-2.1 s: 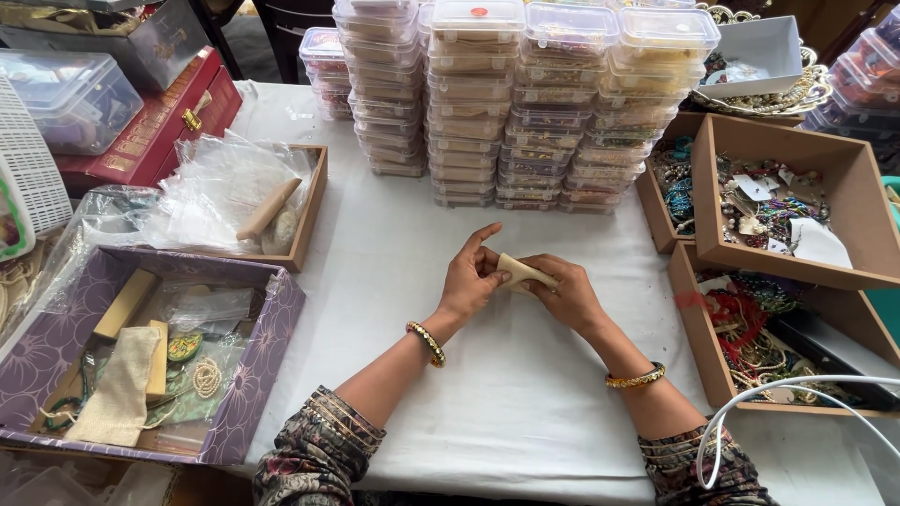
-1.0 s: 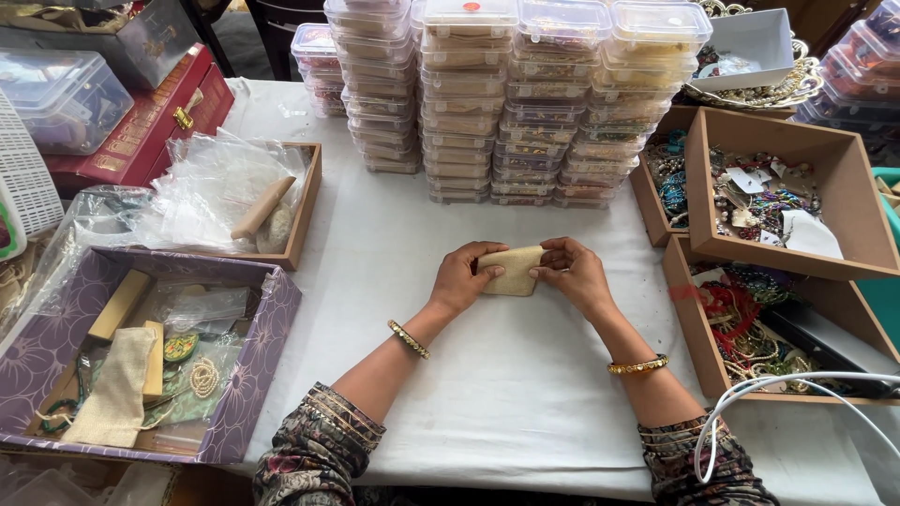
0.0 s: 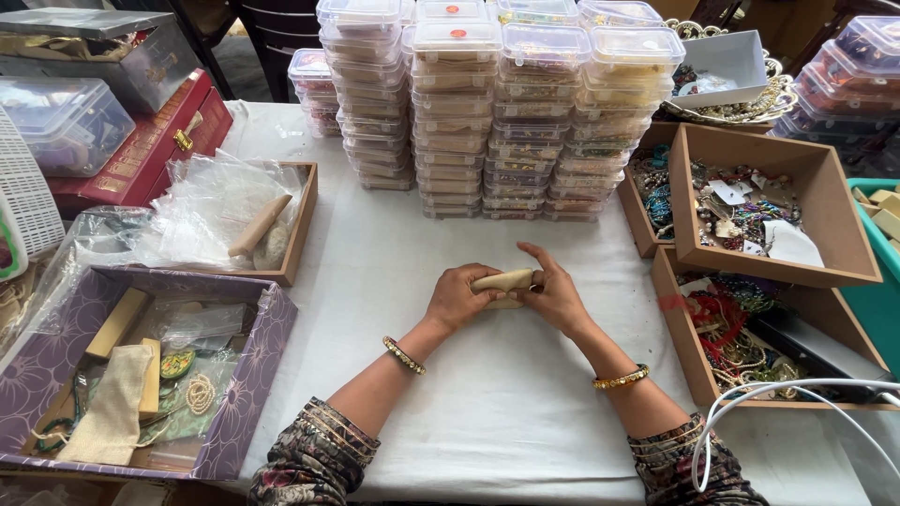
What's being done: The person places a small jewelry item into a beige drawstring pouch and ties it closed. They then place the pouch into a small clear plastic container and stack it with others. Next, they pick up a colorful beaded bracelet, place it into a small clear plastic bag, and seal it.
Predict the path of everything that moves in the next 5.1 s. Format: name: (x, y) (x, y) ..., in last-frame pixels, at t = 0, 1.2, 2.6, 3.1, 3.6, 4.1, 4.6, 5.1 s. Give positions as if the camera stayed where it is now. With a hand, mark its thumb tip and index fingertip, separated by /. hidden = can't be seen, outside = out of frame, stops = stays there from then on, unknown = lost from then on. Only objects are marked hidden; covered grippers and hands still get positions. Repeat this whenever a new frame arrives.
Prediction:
beige drawstring pouch: (503, 285) (509, 298) (511, 300) (506, 300) (517, 305) (515, 297) (520, 294) (536, 292)
left hand: (503, 295)/(503, 277) (496, 301)/(487, 275) (476, 288)/(494, 270) (493, 294)/(485, 278) (490, 293)/(498, 279) (432, 350)/(453, 291) outside outside
right hand: (510, 296)/(520, 244) (524, 297)/(525, 266) (527, 296)/(529, 285) (524, 300)/(515, 278) (515, 301)/(520, 286) (518, 292)/(521, 272) (521, 288)/(528, 273) (536, 287)/(549, 280)

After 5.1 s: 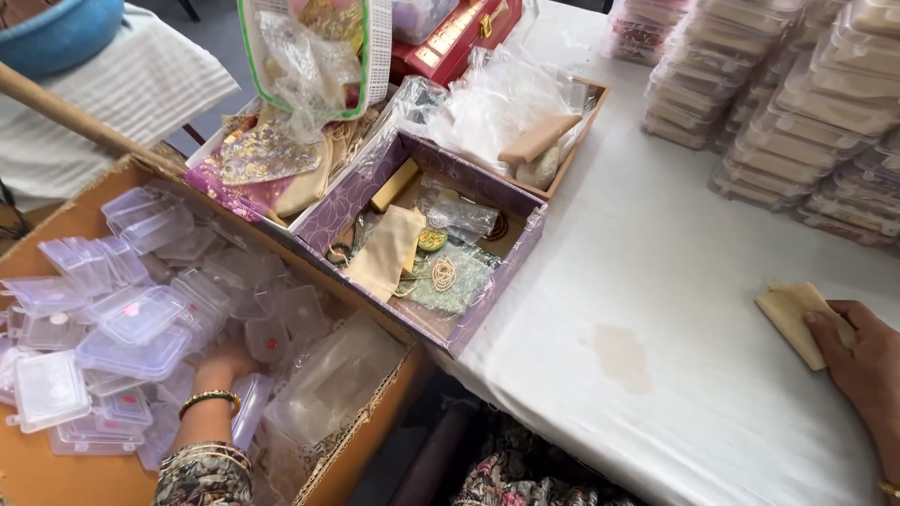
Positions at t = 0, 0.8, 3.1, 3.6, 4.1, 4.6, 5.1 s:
beige drawstring pouch: (799, 319) (794, 314) hidden hidden (807, 307) (891, 345) (834, 320)
small clear plastic container with red sticker: hidden hidden hidden hidden (192, 303) (675, 229) (734, 265)
small lilac-tinted clear plastic container: hidden hidden hidden hidden (185, 306) (660, 213) (720, 262)
left hand: (274, 370)/(237, 323) (197, 398)/(143, 375) (139, 290)/(141, 296) (234, 385)/(256, 344) (156, 322)/(171, 260) (578, 245)/(660, 179) (742, 273)/(734, 244)

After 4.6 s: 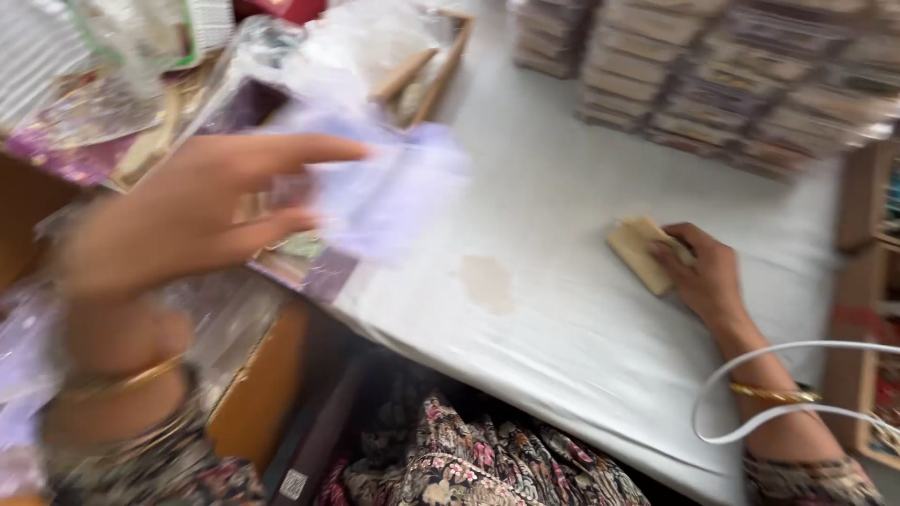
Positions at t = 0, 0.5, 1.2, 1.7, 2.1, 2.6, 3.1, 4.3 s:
beige drawstring pouch: (644, 250) (611, 241) (601, 242) (557, 280) (554, 285) (558, 287) (563, 281) (566, 269)
small clear plastic container with red sticker: (394, 194) (520, 214) (370, 168) (540, 231) (539, 237) (526, 232) (535, 226) (582, 245)
small lilac-tinted clear plastic container: (368, 183) (508, 213) (358, 168) (509, 241) (525, 238) (139, 223) (158, 293) (158, 293)
left hand: (317, 225)/(362, 154) (524, 219)/(518, 196) (319, 124)/(338, 141) (524, 225)/(516, 238) (506, 213)/(508, 230) (180, 222)/(182, 240) (299, 225)/(275, 205) (560, 233)/(556, 231)
right hand: (651, 245)/(661, 232) (621, 232)/(630, 221) (607, 234)/(617, 224) (557, 276)/(567, 220) (550, 279)/(559, 229) (558, 275)/(567, 252) (565, 268)/(575, 246) (591, 261)/(573, 244)

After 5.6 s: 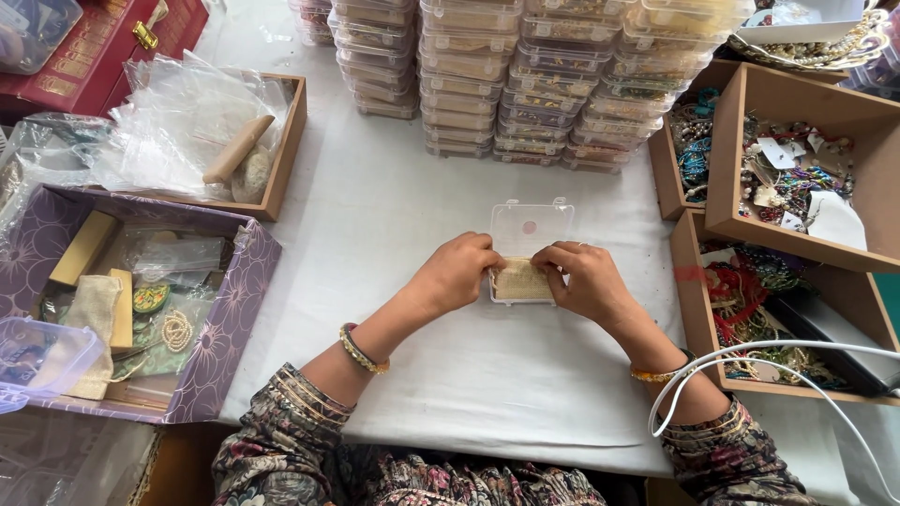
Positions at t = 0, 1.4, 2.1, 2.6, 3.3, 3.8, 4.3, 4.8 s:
small clear plastic container with red sticker: (527, 261) (512, 279) (515, 279) (469, 231) (393, 132) stops
left hand: (487, 275)/(503, 270) (471, 279)/(486, 265) (476, 270)/(487, 243) (459, 254)/(464, 199) (384, 152)/(370, 115) (378, 150)/(358, 110) (377, 170)/(348, 134) (407, 204)/(390, 167)
right hand: (548, 266)/(537, 262) (524, 311)/(532, 285) (531, 309)/(514, 262) (516, 286)/(526, 230) (515, 285)/(510, 249) (516, 281)/(512, 260) stops

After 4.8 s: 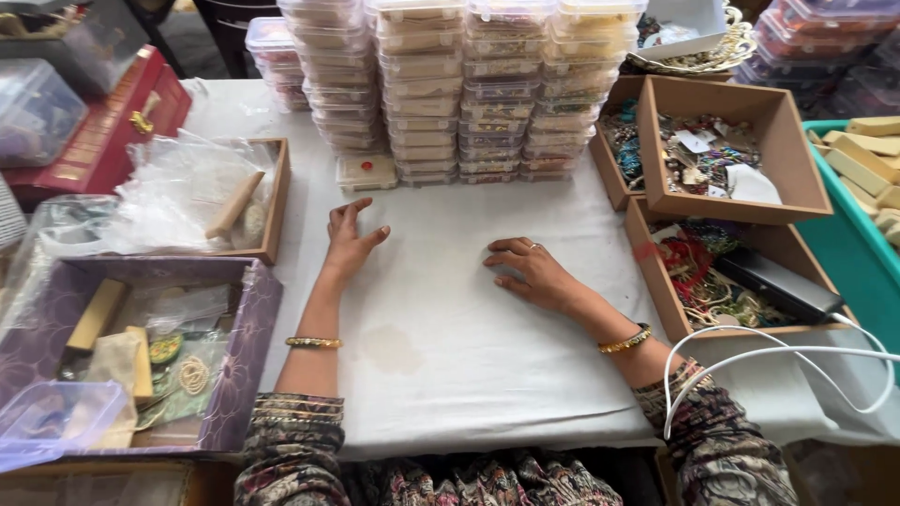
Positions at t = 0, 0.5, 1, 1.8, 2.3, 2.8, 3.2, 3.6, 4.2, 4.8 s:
colorful beaded bracelet: hidden hidden hidden (788, 106) (527, 203) (468, 257) (471, 260) (470, 257) (470, 256) (466, 248)
left hand: (387, 230)/(368, 200) (401, 251)/(399, 220) (404, 254)/(402, 221) (407, 250)/(403, 219) (441, 243)/(446, 232) (457, 261)/(467, 245) (474, 265)/(478, 258) (469, 257)/(470, 257) (465, 252)/(471, 255) (459, 246)/(464, 249)
right hand: (496, 284)/(488, 267) (588, 176)/(581, 164) (744, 157)/(731, 143) (812, 90)/(807, 93) (547, 173)/(532, 175) (485, 255)/(478, 228) (486, 245)/(486, 241) (490, 238)/(493, 235) (481, 248)/(480, 238) (479, 250)/(486, 219)

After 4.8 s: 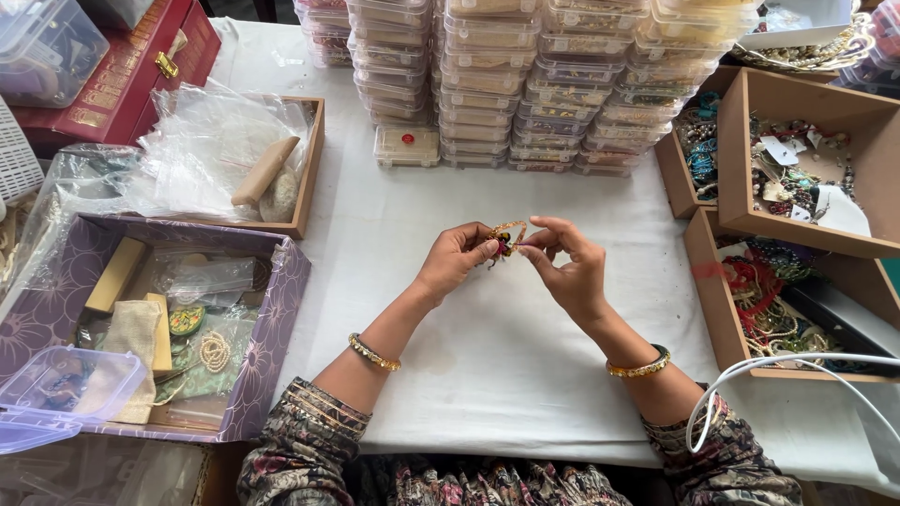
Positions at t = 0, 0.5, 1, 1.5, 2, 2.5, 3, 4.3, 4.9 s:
colorful beaded bracelet: (505, 243) (507, 255) (504, 249) (515, 260) (514, 269) (519, 259) (522, 266) (530, 238) (502, 260)
left hand: (497, 240)/(501, 243) (503, 254)/(514, 240) (500, 246)/(510, 232) (504, 248)/(525, 246) (515, 256)/(528, 283) (500, 239)/(535, 261) (517, 258)/(524, 264) (491, 245)/(497, 223) (477, 223)/(498, 223)
right hand: (520, 249)/(533, 216) (526, 241)/(528, 243) (524, 244)/(523, 235) (534, 239)/(535, 219) (526, 253)/(521, 247) (536, 236)/(532, 231) (532, 242)/(522, 240) (548, 227)/(544, 220) (517, 252)/(510, 247)

